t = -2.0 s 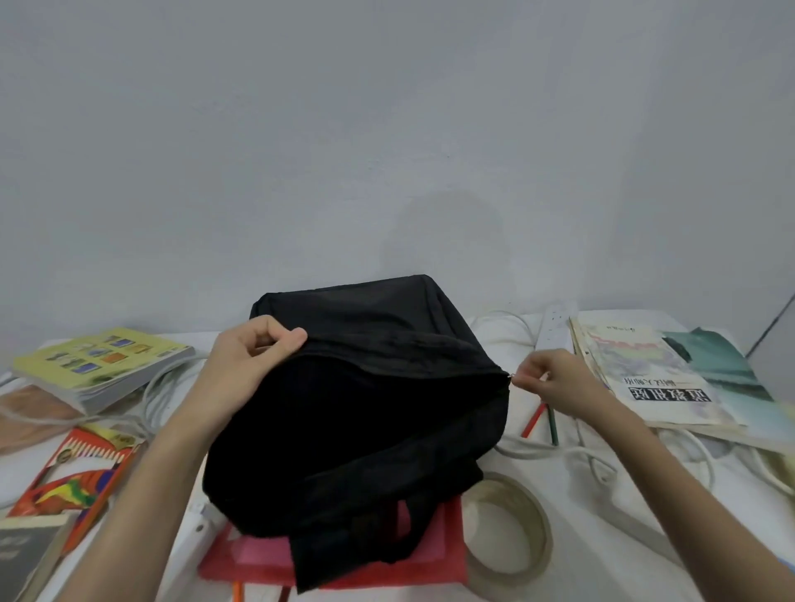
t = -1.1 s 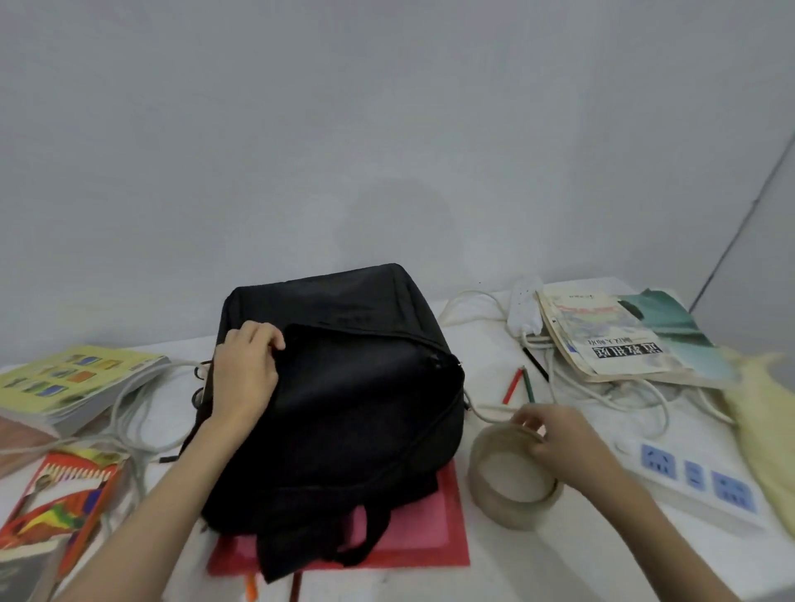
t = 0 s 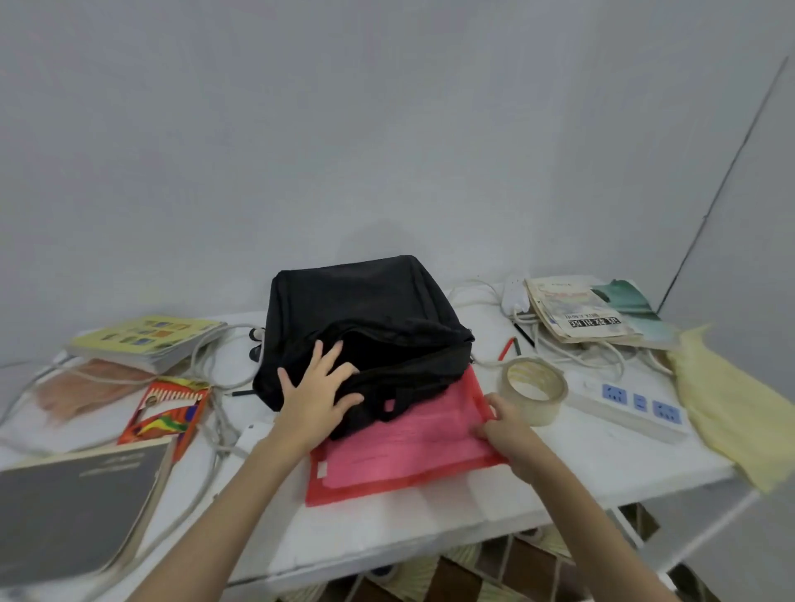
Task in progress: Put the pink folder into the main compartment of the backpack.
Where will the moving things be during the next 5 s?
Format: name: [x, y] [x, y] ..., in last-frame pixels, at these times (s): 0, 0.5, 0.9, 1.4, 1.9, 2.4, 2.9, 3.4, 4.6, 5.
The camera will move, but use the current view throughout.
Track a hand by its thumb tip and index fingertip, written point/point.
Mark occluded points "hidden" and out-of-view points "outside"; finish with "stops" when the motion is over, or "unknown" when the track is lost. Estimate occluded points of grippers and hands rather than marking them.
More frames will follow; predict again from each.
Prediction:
black backpack: [363, 338] [372, 371] [387, 383] [387, 383] [387, 383] [368, 358] [366, 342] [358, 320] [369, 316] [373, 321]
pink folder: [404, 444] [494, 488] [568, 547] [555, 589] [481, 566] [483, 584] [459, 555] [423, 486] [410, 436] [415, 441]
left hand: [362, 392]/[357, 376] [370, 452]/[353, 423] [462, 524]/[454, 538] [484, 582]/[483, 541] [400, 495]/[413, 479] [330, 420]/[328, 394] [325, 368]/[342, 350] [344, 340]/[335, 280] [337, 333]/[343, 299] [339, 330]/[346, 297]
right hand: [479, 433]/[471, 412] [590, 519]/[576, 485] outside/[643, 544] [632, 541]/[620, 532] [579, 498]/[567, 469] [505, 466]/[496, 452] [445, 457]/[432, 446] [437, 380]/[441, 355] [364, 373]/[400, 343] [371, 411]/[381, 376]

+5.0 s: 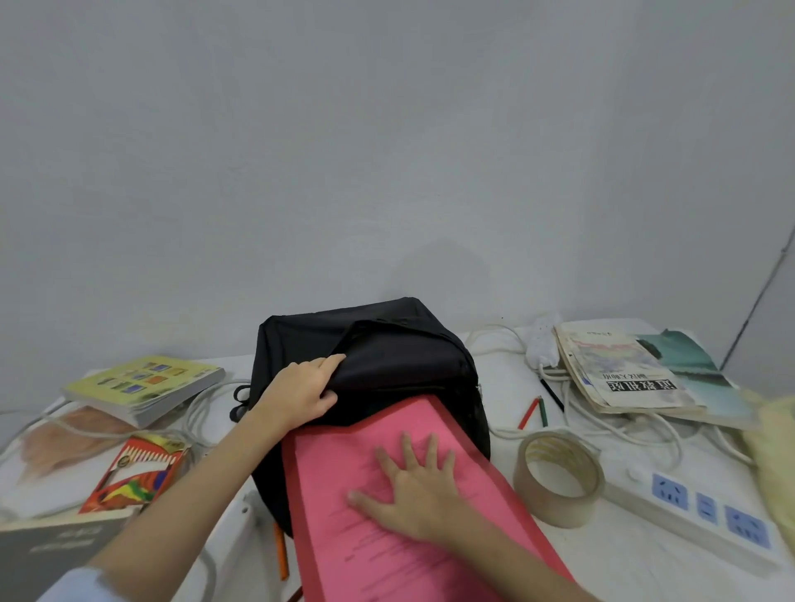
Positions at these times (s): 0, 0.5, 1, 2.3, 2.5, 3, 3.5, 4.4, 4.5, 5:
black backpack: [366, 379] [363, 382] [365, 398] [353, 421] [353, 421] [368, 415] [361, 418] [366, 417] stops
pink folder: [410, 528] [402, 492] [379, 441] hidden hidden hidden hidden hidden hidden hidden
brown snack packet: [390, 578] [390, 578] [390, 578] [528, 492] [467, 477] [327, 520] [449, 482] [501, 437] [483, 426] [367, 427]
left hand: [330, 386]/[341, 348] [325, 397]/[335, 355] [328, 405]/[342, 360] [363, 450]/[345, 485] [338, 454]/[323, 476] [251, 458]/[257, 415] [313, 469]/[308, 469] [344, 468]/[336, 455] [347, 452]/[343, 451] [320, 398]/[321, 405]
right hand: [348, 498]/[376, 442] [369, 478]/[396, 427] [357, 445]/[375, 409] [557, 446]/[544, 448] [495, 436]/[481, 436] [281, 486]/[309, 455] [414, 429]/[417, 417] [462, 389]/[500, 409] [435, 404]/[464, 442] [384, 416]/[379, 411]

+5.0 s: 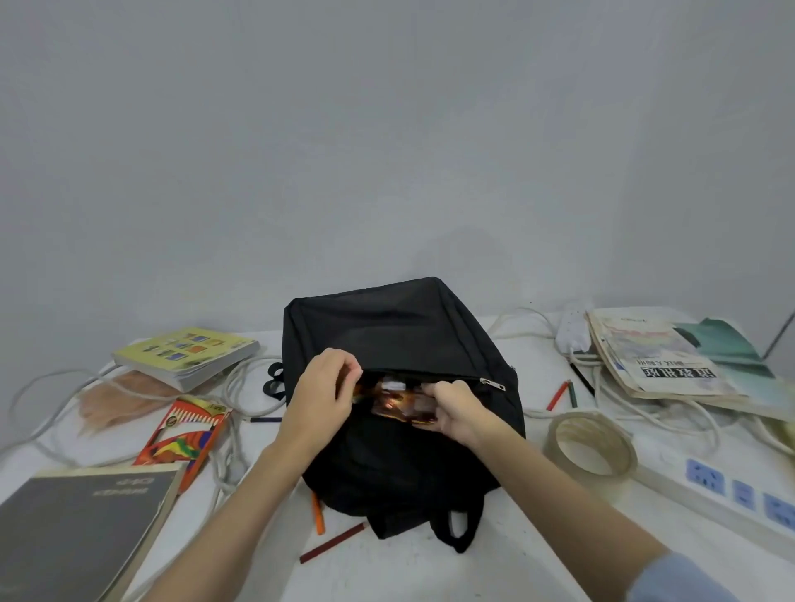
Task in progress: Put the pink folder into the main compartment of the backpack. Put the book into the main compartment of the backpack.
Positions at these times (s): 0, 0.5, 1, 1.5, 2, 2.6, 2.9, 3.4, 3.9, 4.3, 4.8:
black backpack: [397, 391] [399, 388] [366, 329] [314, 299] [320, 298] [383, 385] stops
flat red packet: hidden hidden [425, 378] [425, 378] [447, 364] [482, 363] [495, 362] stops
thick yellow book: [186, 355] [186, 355] [186, 355] [186, 355] [186, 355] [186, 355] [186, 355] [186, 355] [173, 345] [219, 349] [205, 352]
clear bag with orange contents: [124, 400] [124, 400] [124, 400] [124, 400] [124, 400] [124, 400] [124, 400] [124, 400] [133, 389] [98, 369] [222, 314]
left hand: [356, 370]/[357, 376] [455, 486]/[444, 396] [334, 294]/[330, 279] [249, 251]/[240, 238] [255, 255]/[247, 240] [413, 426]/[408, 406] [248, 390]/[251, 398] [125, 365]/[125, 356] [134, 380]/[129, 364] [99, 340]/[113, 327] [211, 305]/[207, 312]
right hand: [415, 391]/[410, 386] [530, 372]/[519, 363] [554, 377]/[542, 369] [448, 411]/[440, 402] [449, 389]/[445, 370] [409, 312]/[406, 304] [367, 404]/[385, 366] [194, 365]/[200, 384] [209, 337]/[201, 356] [226, 354]/[224, 368] [251, 300]/[266, 307]

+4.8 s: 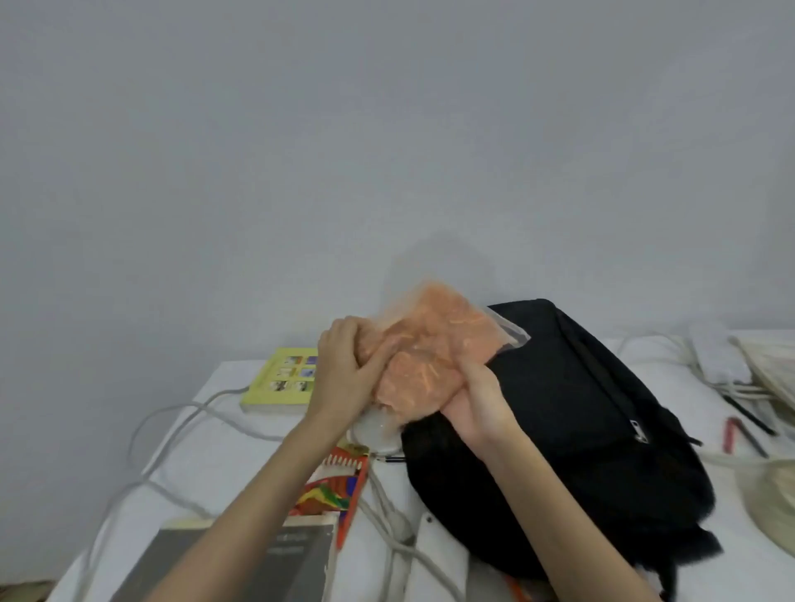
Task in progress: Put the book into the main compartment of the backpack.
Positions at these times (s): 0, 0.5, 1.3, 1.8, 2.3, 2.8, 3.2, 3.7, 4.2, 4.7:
black backpack: [565, 434] [565, 434] [582, 437] [556, 432] [559, 433] [566, 438] [574, 433] [618, 438] [565, 430] [557, 428]
roll of packing tape: [773, 503] [773, 503] [773, 503] [773, 503] [773, 503] [773, 503] [773, 503] [773, 503] [775, 496] [670, 431]
clear bag with orange contents: [432, 350] [662, 436] [594, 434] hidden hidden hidden hidden hidden hidden hidden
left hand: [397, 336]/[378, 343] [531, 470]/[516, 427] [530, 400]/[521, 395] [518, 476]/[534, 445] [671, 454]/[670, 408] [657, 434]/[650, 435] [574, 455]/[554, 463] [601, 555]/[570, 481] [496, 362]/[484, 353] [507, 382]/[488, 346]
right hand: [445, 331]/[424, 335] [690, 389]/[658, 399] [584, 421]/[583, 420] [638, 432]/[632, 429] [684, 434]/[682, 433] [692, 421]/[666, 398] [643, 428]/[634, 420] [702, 402]/[729, 409] [793, 475]/outside [761, 442]/[738, 425]

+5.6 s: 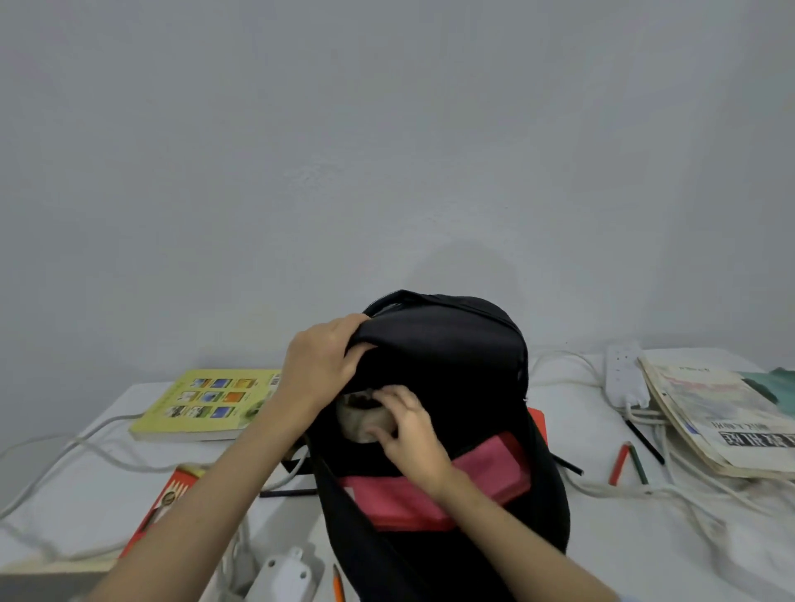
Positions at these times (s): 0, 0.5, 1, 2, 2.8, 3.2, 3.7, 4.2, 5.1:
black backpack: [435, 434] [437, 450] [439, 466] [440, 480] stops
worn white paperback book: [727, 418] [727, 418] [727, 418] [779, 392] [595, 428] [568, 432] [505, 450] [544, 469] [576, 462]
teal book with trees on cover: [773, 389] [773, 389] [773, 389] hidden [759, 416] [758, 364] [556, 462] [540, 465] [568, 457]
left hand: [369, 337]/[369, 320] [394, 373]/[381, 322] [540, 540]/[499, 506] [730, 444]/[710, 403] [605, 401]/[600, 401] [573, 408]/[570, 406] [555, 401]/[574, 419] [566, 466]/[539, 444] [602, 536]/[584, 506]
right hand: [373, 428]/[374, 401] [407, 446]/[389, 411] [624, 469]/[609, 461] outside outside outside [605, 377]/[583, 369] [610, 456]/[584, 442] [635, 446]/[599, 447]

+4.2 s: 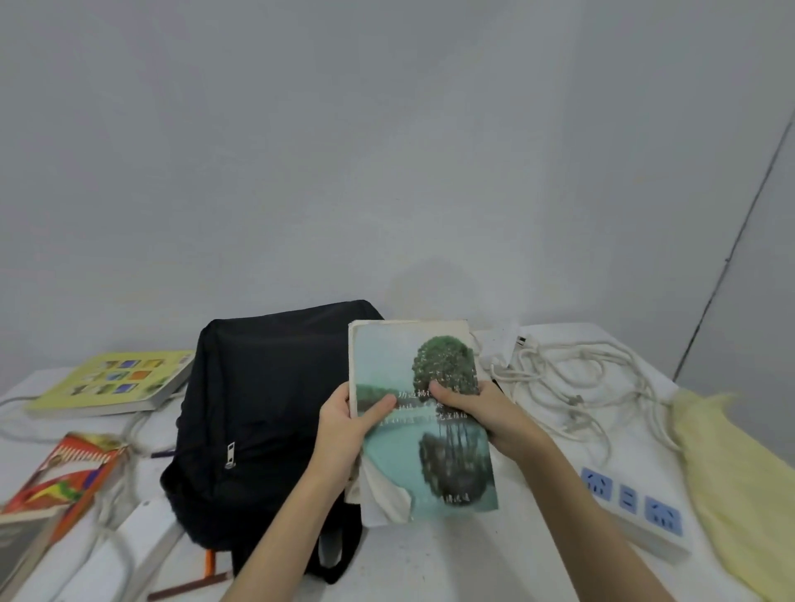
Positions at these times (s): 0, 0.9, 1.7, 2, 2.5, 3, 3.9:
black backpack: [273, 422] [273, 422] [273, 422] [273, 422] [273, 422] [273, 422] [299, 417]
worn white paperback book: [404, 416] [428, 407] [398, 383] [402, 439] [414, 456] [414, 469] [419, 535]
teal book with trees on cover: [422, 422] [444, 414] [397, 398] [397, 446] [408, 465] [408, 479] [422, 552]
left hand: [395, 401]/[383, 387] [402, 444]/[400, 427] [319, 338]/[326, 361] [327, 359]/[343, 384] [332, 382]/[351, 411] [346, 417]/[345, 411] [308, 487]/[301, 485]
right hand: [422, 387]/[427, 387] [455, 384]/[445, 393] [470, 361]/[463, 358] [444, 385]/[427, 394] [445, 411]/[432, 411] [431, 413]/[425, 416] [433, 466]/[409, 459]

